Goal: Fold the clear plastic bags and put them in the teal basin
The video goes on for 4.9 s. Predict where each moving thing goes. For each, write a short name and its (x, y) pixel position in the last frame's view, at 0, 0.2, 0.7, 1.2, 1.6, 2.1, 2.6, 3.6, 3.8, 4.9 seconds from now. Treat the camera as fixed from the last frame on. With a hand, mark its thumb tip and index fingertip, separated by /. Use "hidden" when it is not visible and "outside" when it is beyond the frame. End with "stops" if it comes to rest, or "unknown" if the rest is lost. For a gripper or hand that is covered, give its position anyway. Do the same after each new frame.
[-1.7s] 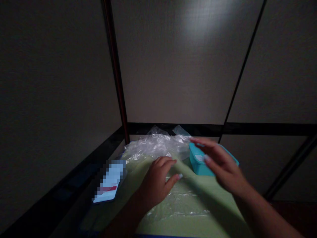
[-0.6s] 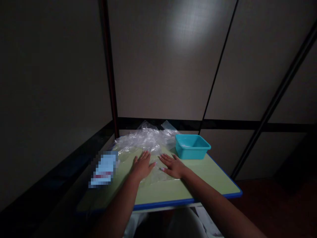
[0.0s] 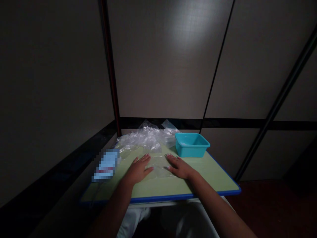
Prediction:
left hand: (152, 169)/(151, 158) (150, 166)/(150, 159) (162, 175)/(161, 162) (158, 170)/(158, 161) (158, 174)/(158, 163) (159, 174)/(156, 161) (159, 174)/(156, 165) (154, 171)/(155, 166) (156, 174)/(159, 168) (159, 177)/(160, 167)
right hand: (168, 168)/(167, 156) (169, 172)/(169, 157) (169, 169)/(168, 157) (165, 172)/(165, 159) (167, 179)/(166, 167) (172, 176)/(174, 164) (165, 183)/(166, 169) (167, 192)/(164, 184) (166, 193)/(163, 181) (160, 157)/(162, 155)

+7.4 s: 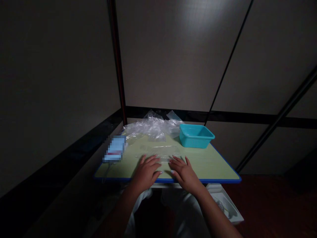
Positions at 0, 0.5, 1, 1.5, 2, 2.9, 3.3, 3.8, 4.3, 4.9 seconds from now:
clear plastic bag: (161, 155) (163, 158) (168, 159) (167, 158) stops
left hand: (160, 172)/(163, 166) (158, 168)/(164, 164) (161, 160)/(162, 163) (160, 157)/(160, 159) (151, 155)/(150, 155) (164, 154)/(163, 152) (164, 154)/(163, 151) (169, 161)/(172, 155) unknown
right hand: (172, 172)/(168, 165) (176, 169)/(172, 170) (185, 160)/(183, 155) (180, 154)/(183, 158) (179, 155)/(182, 158) (181, 154)/(181, 155) (181, 154)/(181, 155) (182, 154)/(181, 155) (182, 152)/(184, 155) (170, 164)/(170, 153)

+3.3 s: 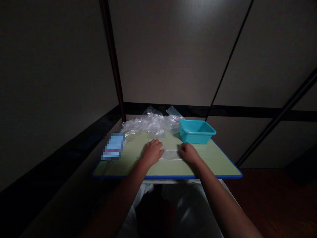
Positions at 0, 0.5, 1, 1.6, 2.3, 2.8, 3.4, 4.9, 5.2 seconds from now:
left hand: (164, 151)/(163, 148) (170, 158)/(172, 151) unknown
right hand: (182, 150)/(182, 152) (182, 150)/(181, 151) (182, 148)/(184, 151) (170, 160)/(169, 150) (173, 157)/(175, 147) (176, 158)/(174, 148) stops

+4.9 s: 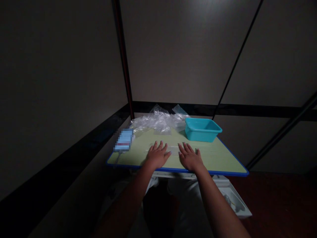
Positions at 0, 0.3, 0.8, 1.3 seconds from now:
left hand: (171, 153)/(167, 145) (167, 150)/(162, 142) (183, 153)/(178, 145) (170, 151)/(169, 144)

